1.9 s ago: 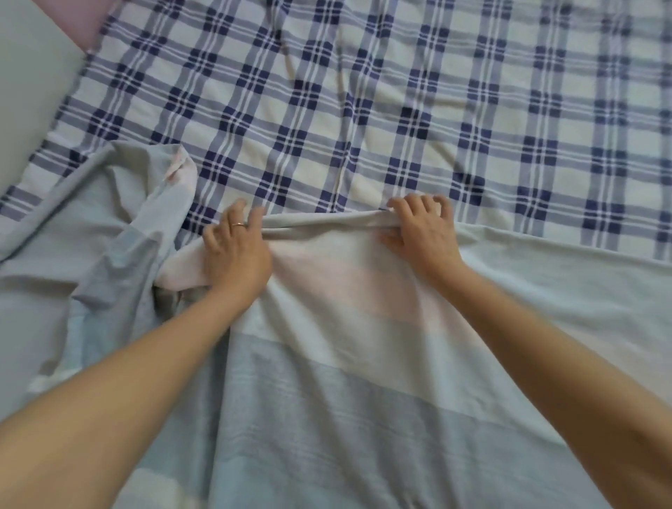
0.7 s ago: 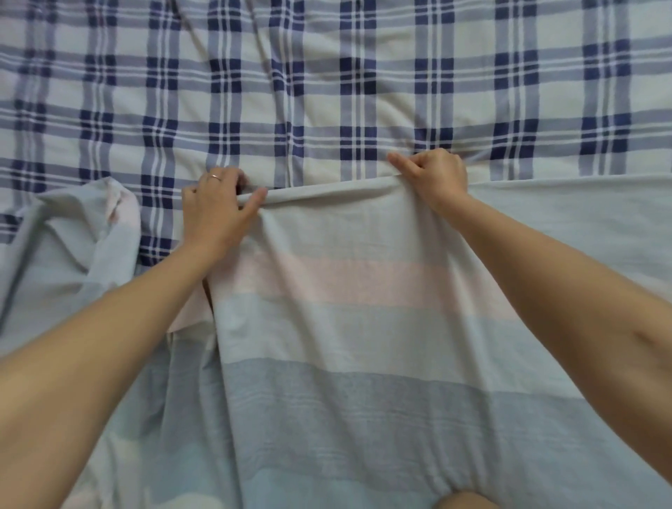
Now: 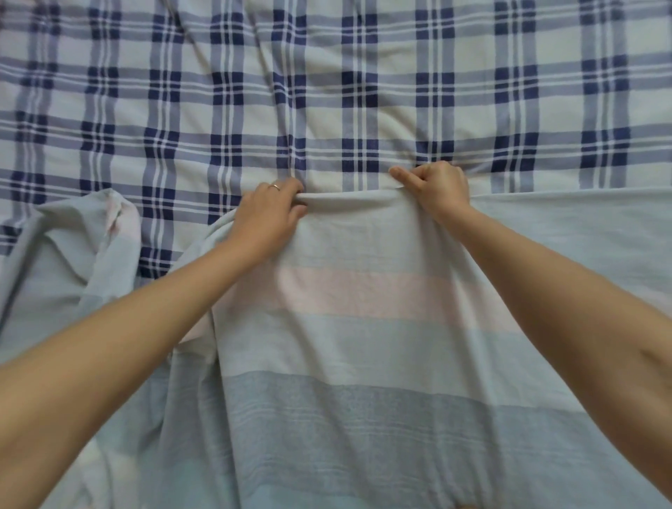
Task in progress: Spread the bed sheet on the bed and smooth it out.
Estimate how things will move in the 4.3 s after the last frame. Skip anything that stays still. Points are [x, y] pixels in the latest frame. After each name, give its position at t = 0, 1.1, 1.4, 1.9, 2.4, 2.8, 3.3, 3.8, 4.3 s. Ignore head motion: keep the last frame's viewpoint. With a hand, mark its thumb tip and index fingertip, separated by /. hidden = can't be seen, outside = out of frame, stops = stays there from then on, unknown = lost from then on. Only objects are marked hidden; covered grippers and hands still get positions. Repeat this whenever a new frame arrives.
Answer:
pastel striped bed sheet: [326, 404] [414, 420] [381, 412] [344, 450] outside outside outside outside outside
left hand: [303, 200]/[299, 193] [323, 261]/[301, 212] [319, 259]/[298, 210] [306, 335]/[300, 302] outside outside outside outside outside
right hand: [390, 163]/[425, 189] [481, 175]/[499, 183] [357, 277]/[333, 251] [325, 264]/[298, 223] [154, 454]/[124, 435] [91, 489]/[39, 508] outside outside outside

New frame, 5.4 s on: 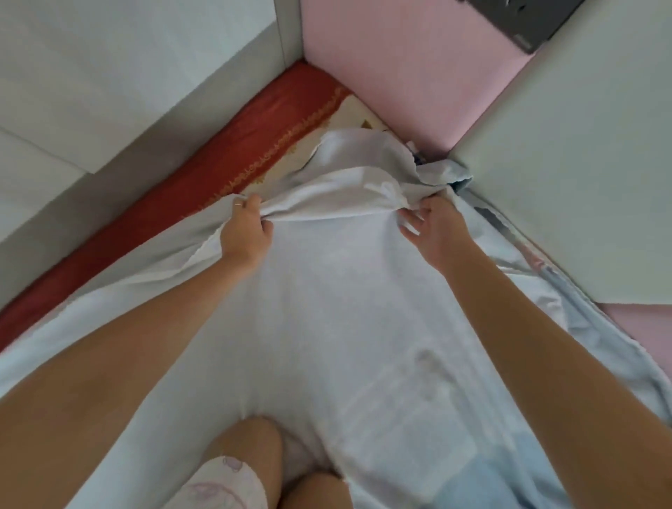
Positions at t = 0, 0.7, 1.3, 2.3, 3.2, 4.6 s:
pastel striped bed sheet: [336, 346] [344, 329] [348, 357] [321, 293] [297, 269] [341, 364]
left hand: [259, 217]/[256, 203] [276, 231]/[281, 222] [261, 281]/[275, 271] [242, 201]/[238, 178] [185, 202]/[181, 213] [313, 279]/[295, 250]
right hand: [419, 206]/[413, 186] [344, 177]/[350, 112] [362, 218]/[347, 200] [324, 175]/[293, 156] [312, 99]/[320, 105] [362, 332]/[376, 292]

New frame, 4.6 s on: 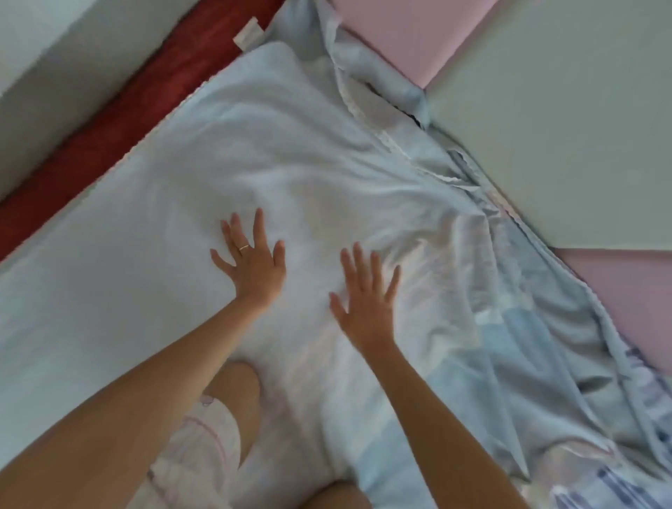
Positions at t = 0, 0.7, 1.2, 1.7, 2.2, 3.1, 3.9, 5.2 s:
pastel striped bed sheet: [310, 325] [434, 452] [417, 469] [497, 471] [520, 438] [556, 472] [555, 461] [477, 455]
left hand: [277, 239]/[256, 208] [440, 387]/[407, 311] [450, 391]/[436, 337] [574, 354]/[580, 331] [584, 396]/[629, 361] [569, 375]/[584, 342] [568, 373]/[589, 344] [564, 371]/[594, 352]
right hand: [331, 293]/[345, 252] [563, 423]/[601, 407] [595, 504]/[599, 494] outside outside outside outside [504, 493]/[530, 491]

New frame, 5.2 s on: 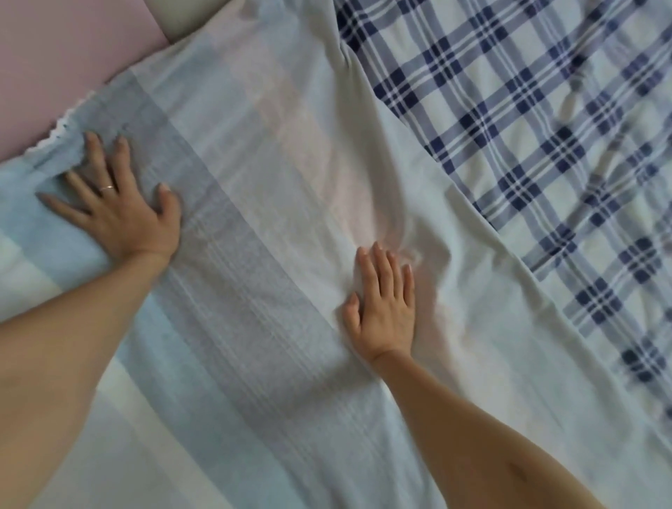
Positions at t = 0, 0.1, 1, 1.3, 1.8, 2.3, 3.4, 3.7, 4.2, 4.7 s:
pastel striped bed sheet: [273, 346] [269, 349] [252, 362] [236, 358] [263, 408] [364, 403] [373, 428] [381, 439] [358, 480] [320, 488]
left hand: [162, 190]/[120, 145] [158, 187]/[124, 158] [114, 167]/[120, 165] [97, 171]/[100, 165] [331, 324]/[302, 294] [325, 323]/[295, 287] [323, 323]/[292, 286] [321, 322]/[293, 287] [332, 324]/[298, 288] [407, 417]/[400, 370]
right hand: [355, 295]/[365, 249] [356, 297]/[366, 250] [355, 299]/[363, 253] [351, 297]/[360, 252] [356, 304]/[361, 258] [463, 175]/[463, 188] [505, 244]/[512, 243] [536, 290]/[550, 266] [403, 468]/[390, 418] [416, 469]/[419, 442]

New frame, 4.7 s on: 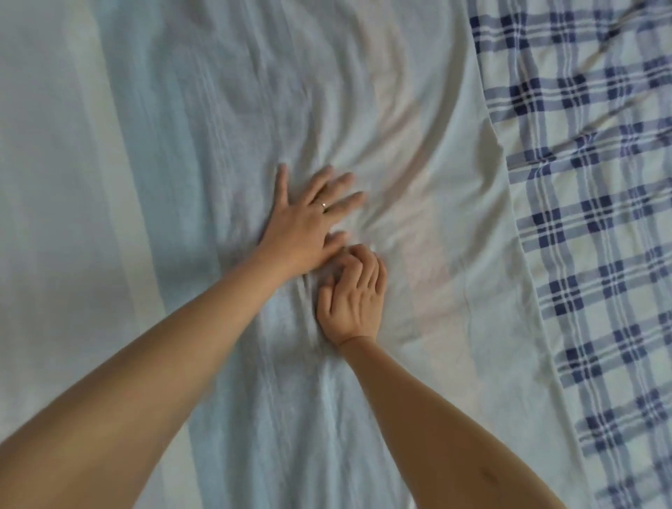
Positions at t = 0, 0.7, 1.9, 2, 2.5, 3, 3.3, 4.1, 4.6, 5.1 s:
pastel striped bed sheet: [231, 252] [190, 376] outside outside outside outside outside outside outside outside
left hand: [342, 230]/[354, 192] [108, 458]/[81, 404] outside outside outside outside outside outside outside outside
right hand: [329, 279]/[342, 259] [313, 282]/[317, 239] outside outside outside outside outside outside outside outside

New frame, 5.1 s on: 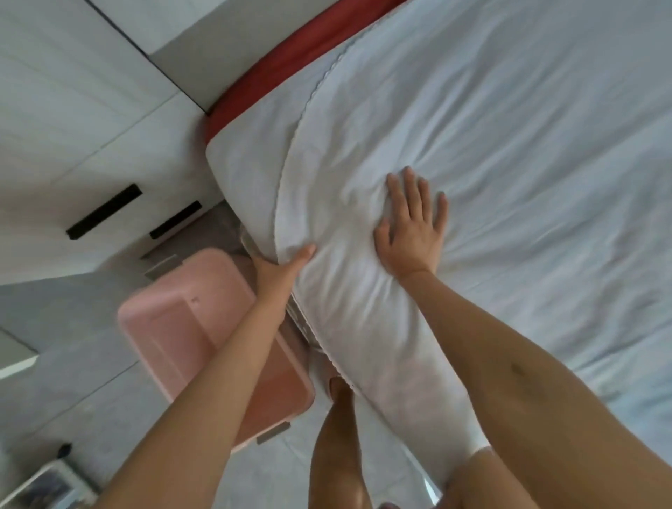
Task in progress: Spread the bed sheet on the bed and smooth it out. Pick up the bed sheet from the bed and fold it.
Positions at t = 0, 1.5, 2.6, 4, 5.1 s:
pastel striped bed sheet: [504, 210] [487, 350] [523, 416] hidden hidden
left hand: [313, 250]/[270, 242] [311, 349]/[283, 337] [366, 388]/[330, 376] unknown
right hand: [385, 221]/[395, 177] [414, 456]/[372, 443] outside/[412, 507] unknown

